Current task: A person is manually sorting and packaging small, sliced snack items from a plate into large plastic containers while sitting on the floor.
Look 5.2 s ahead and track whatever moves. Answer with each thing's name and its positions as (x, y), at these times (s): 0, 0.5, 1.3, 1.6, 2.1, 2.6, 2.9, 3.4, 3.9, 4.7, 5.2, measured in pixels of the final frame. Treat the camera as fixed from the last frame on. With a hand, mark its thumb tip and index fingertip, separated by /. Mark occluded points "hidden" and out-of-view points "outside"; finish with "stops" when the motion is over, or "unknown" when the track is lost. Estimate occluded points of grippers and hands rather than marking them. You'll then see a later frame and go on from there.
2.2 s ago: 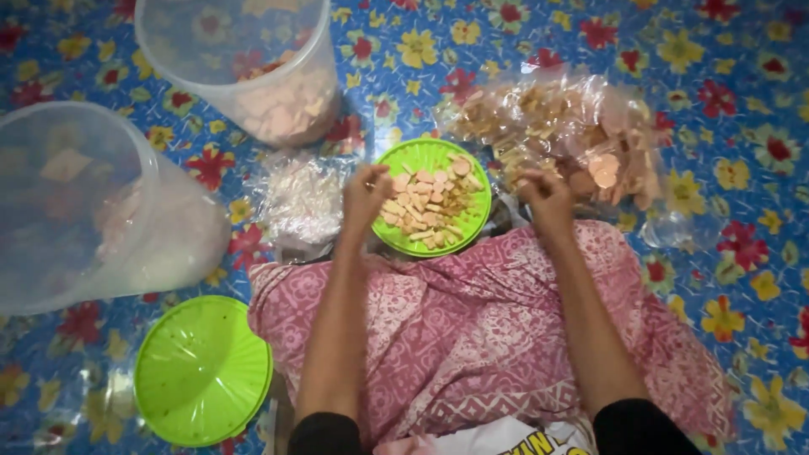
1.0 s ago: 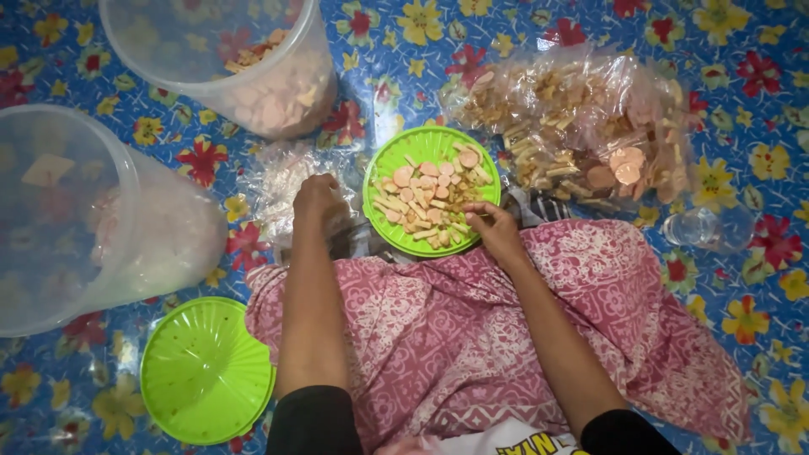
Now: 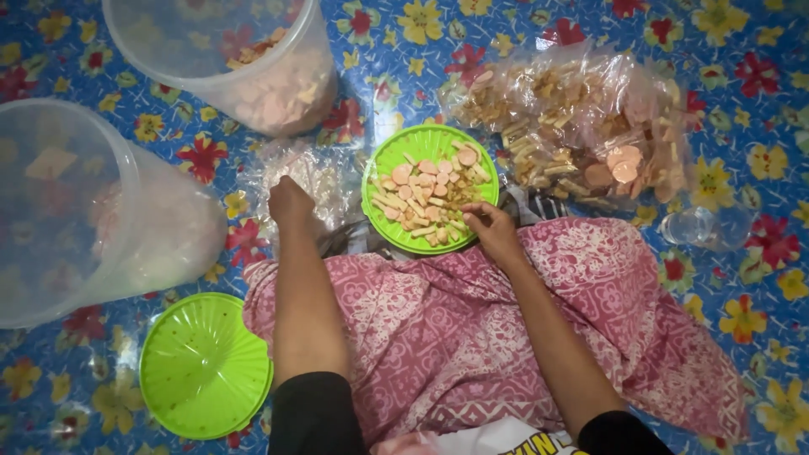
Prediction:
small clear plastic bag: (298, 181) (371, 178) (442, 223) (444, 223) (444, 220) (444, 210) (439, 215) (441, 223) (438, 221) (409, 192) (421, 203)
left hand: (301, 203)/(292, 191) (365, 178)/(352, 158) (445, 228)/(441, 205) (449, 228)/(445, 206) (448, 223)/(443, 203) (447, 217)/(445, 195) (442, 208)/(425, 178) (446, 232)/(441, 200) (437, 221)/(437, 209) (405, 184)/(397, 176) (417, 197)/(412, 188)
right hand: (464, 218)/(463, 208) (462, 217)/(462, 205) (455, 230)/(457, 216) (449, 235)/(454, 212) (449, 228)/(450, 216) (460, 221)/(449, 217) (461, 224)/(454, 214) (462, 231)/(456, 224) (454, 228)/(451, 215) (439, 210)/(437, 199) (446, 204)/(445, 199)

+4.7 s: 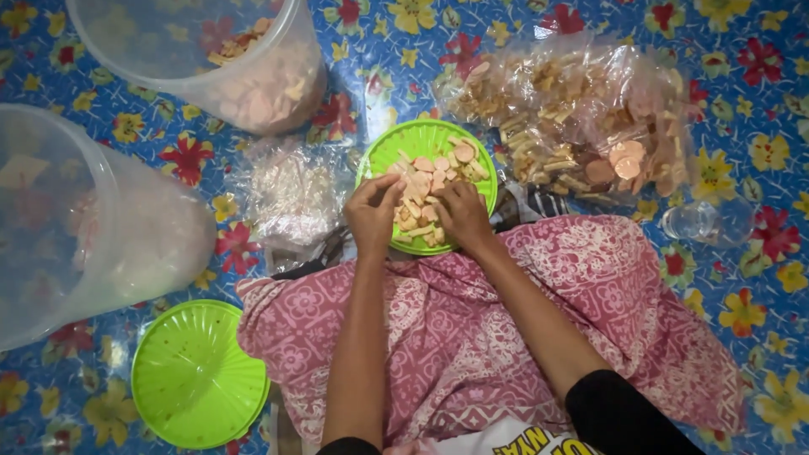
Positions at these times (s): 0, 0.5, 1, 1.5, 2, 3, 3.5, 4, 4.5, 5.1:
small clear plastic bag: (407, 193) (420, 203) (435, 216) (439, 223) (427, 205) (438, 217) stops
left hand: (403, 185)/(394, 177) (415, 198)/(409, 188) (425, 217)/(425, 205) (435, 227)/(435, 209) (420, 201)/(414, 185) (432, 216)/(431, 198) (433, 227)/(438, 202) (440, 219)/(434, 186) (441, 222)/(436, 205) (437, 208)/(432, 202)
right hand: (438, 207)/(435, 196) (445, 201)/(443, 197) (459, 213)/(457, 205) (448, 225)/(454, 208) (461, 215)/(459, 202) (452, 214)/(455, 205) (453, 214)/(456, 203) (454, 215)/(459, 203) (452, 212)/(456, 200) (447, 215)/(449, 203)

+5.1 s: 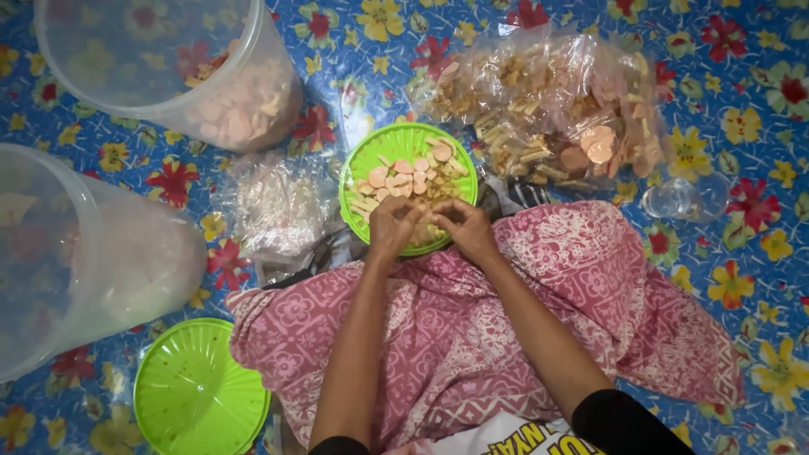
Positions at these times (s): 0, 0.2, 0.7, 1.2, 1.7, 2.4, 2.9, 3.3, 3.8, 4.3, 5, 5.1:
small clear plastic bag: (425, 224) (426, 224) (423, 222) (427, 220) (431, 216) (411, 203) (416, 205) (426, 211) (428, 217) (427, 219) stops
left hand: (423, 213)/(418, 208) (423, 216)/(419, 212) (420, 214)/(419, 210) (420, 213)/(419, 198) (433, 221)/(427, 205) (414, 205)/(405, 190) (414, 209)/(404, 193) (416, 216)/(412, 202) (420, 222)/(408, 178) (427, 216)/(420, 205) stops
right hand: (434, 219)/(435, 207) (434, 222)/(435, 210) (427, 231)/(433, 213) (441, 216)/(443, 210) (444, 206)/(442, 199) (420, 240)/(417, 231) (432, 221)/(427, 211) (445, 214)/(447, 203) (444, 211)/(443, 201) (439, 208)/(443, 193) (428, 223)/(433, 200) (428, 221)/(437, 196)

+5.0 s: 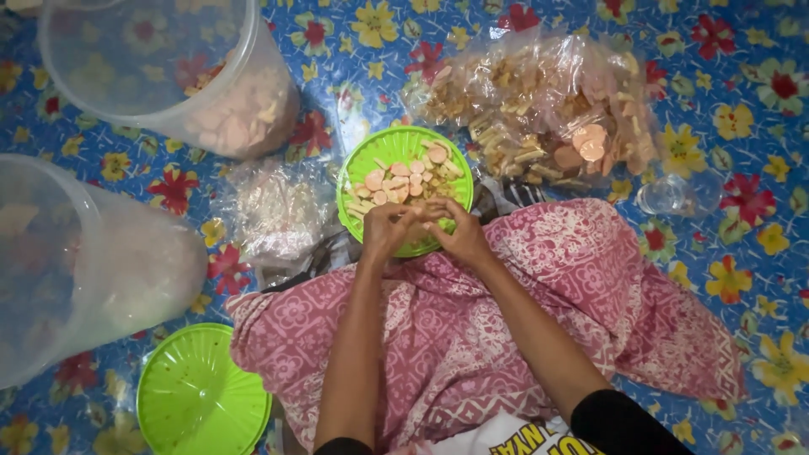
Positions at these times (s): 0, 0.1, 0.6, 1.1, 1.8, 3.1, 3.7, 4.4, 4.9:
small clear plastic bag: (418, 225) (418, 223) (419, 227) (418, 223) (503, 151) (493, 147) stops
small clear plastic bag: hidden hidden hidden hidden hidden hidden hidden (279, 212) (352, 221)
left hand: (418, 215)/(414, 212) (415, 217)/(412, 213) (425, 226)/(419, 216) (414, 216)/(412, 216) (398, 186)/(395, 177) (295, 202)/(291, 193) (283, 243)/(273, 232) (285, 230)/(277, 222) (359, 236)/(341, 191)
right hand: (425, 229)/(429, 206) (425, 226)/(433, 202) (429, 227)/(432, 219) (430, 227)/(432, 222) (529, 164)/(534, 161) (439, 222)/(433, 215) (434, 230)/(426, 223) (429, 227)/(422, 223) (425, 226)/(423, 217)

